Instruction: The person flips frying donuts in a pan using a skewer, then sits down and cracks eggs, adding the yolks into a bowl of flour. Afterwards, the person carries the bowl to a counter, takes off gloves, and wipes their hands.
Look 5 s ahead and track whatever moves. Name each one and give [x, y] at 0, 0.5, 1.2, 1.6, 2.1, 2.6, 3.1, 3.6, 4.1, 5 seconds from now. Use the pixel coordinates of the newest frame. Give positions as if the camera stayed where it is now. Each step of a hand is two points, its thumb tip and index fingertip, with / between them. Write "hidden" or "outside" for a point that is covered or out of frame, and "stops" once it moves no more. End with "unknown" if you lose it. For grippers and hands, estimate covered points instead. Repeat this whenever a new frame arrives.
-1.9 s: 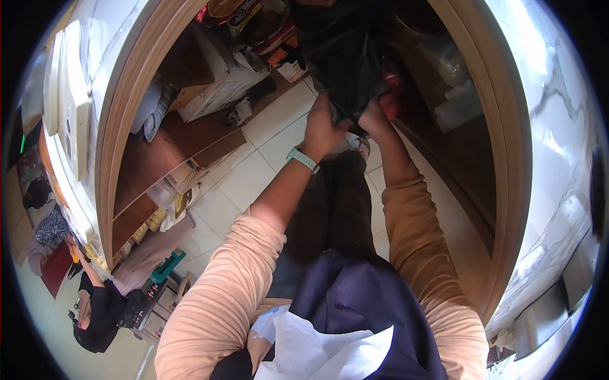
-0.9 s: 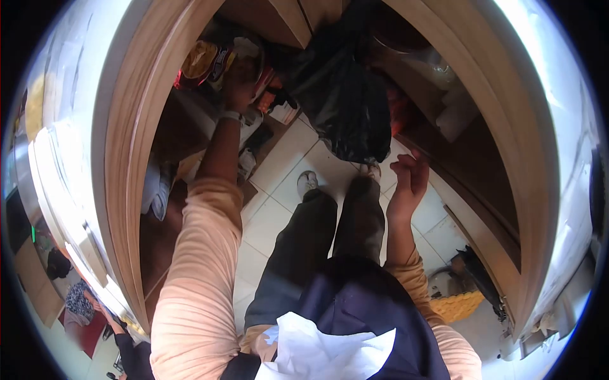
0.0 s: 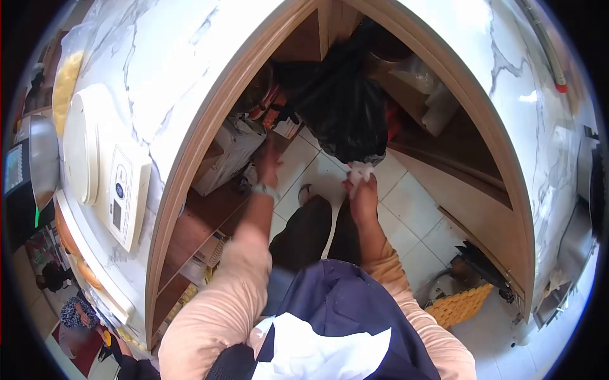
crumpled white tissue: [360, 174] [366, 218] [458, 298] [472, 333] [496, 301] [508, 243] [494, 285] [484, 312] [456, 295] hidden
printed white plastic pouch: [249, 126] [288, 154] [465, 281] [481, 322] [506, 291] hidden hidden hidden hidden hidden
wooden cabinet door: [466, 209] [466, 209] [466, 209] [492, 241] [457, 291] [462, 295] [476, 289] outside stops
left hand: [272, 140]/[275, 146] [285, 172]/[286, 176] [444, 289]/[441, 286] [504, 291]/[505, 283] [436, 326]/[444, 321] [437, 326]/[443, 322] [459, 314]/[464, 309] [490, 299]/[494, 285] [451, 289]/[453, 284] outside
right hand: [357, 171]/[351, 165] [348, 215]/[358, 205] [449, 283]/[454, 277] [470, 320]/[468, 318] [491, 288]/[491, 286] [518, 225]/[523, 221] [489, 274]/[487, 270] [483, 302]/[474, 298] [431, 288]/[438, 275] [486, 277]/[491, 267]

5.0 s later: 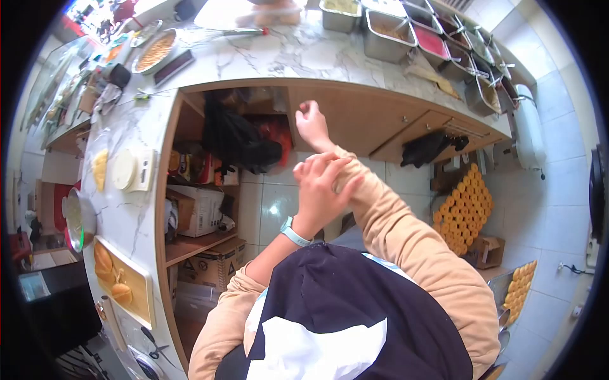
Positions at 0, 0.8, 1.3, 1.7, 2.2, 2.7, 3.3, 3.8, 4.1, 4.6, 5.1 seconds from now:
crumpled white tissue: hidden hidden hidden hidden [208, 16] [213, 242] [207, 246] [214, 203] [221, 187] [237, 111] hidden
left hand: [352, 173]/[343, 158] [261, 236]/[277, 211] [282, 213]/[281, 191] [302, 274]/[298, 236] [255, 217]/[253, 191] [226, 237]/[231, 225] [212, 243]/[209, 234] [211, 220]/[210, 207] [226, 199]/[221, 190] [220, 191]/[222, 194] [243, 250]/[247, 246]
right hand: [299, 113]/[302, 109] outside outside/[230, 6] outside [220, 3]/outside [232, 238]/[220, 238] [213, 247]/[204, 233] [228, 209]/[225, 202] [228, 189]/[224, 185] [238, 112]/[239, 108] [234, 133]/[234, 129]

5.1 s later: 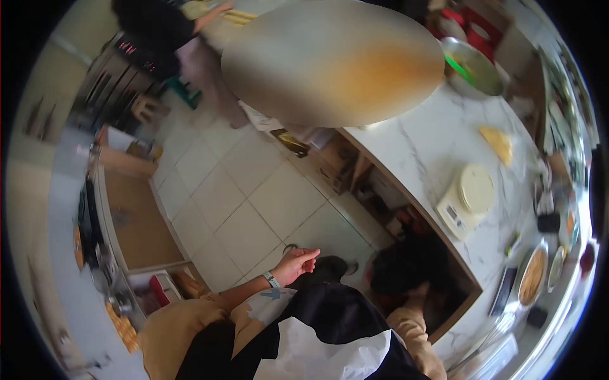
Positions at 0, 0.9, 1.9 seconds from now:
left hand: [315, 252]/[316, 257] [148, 276]/[147, 275] [147, 301]/[149, 303]
right hand: [419, 279]/[423, 278] [222, 206]/[224, 189] [115, 241]/[116, 237]

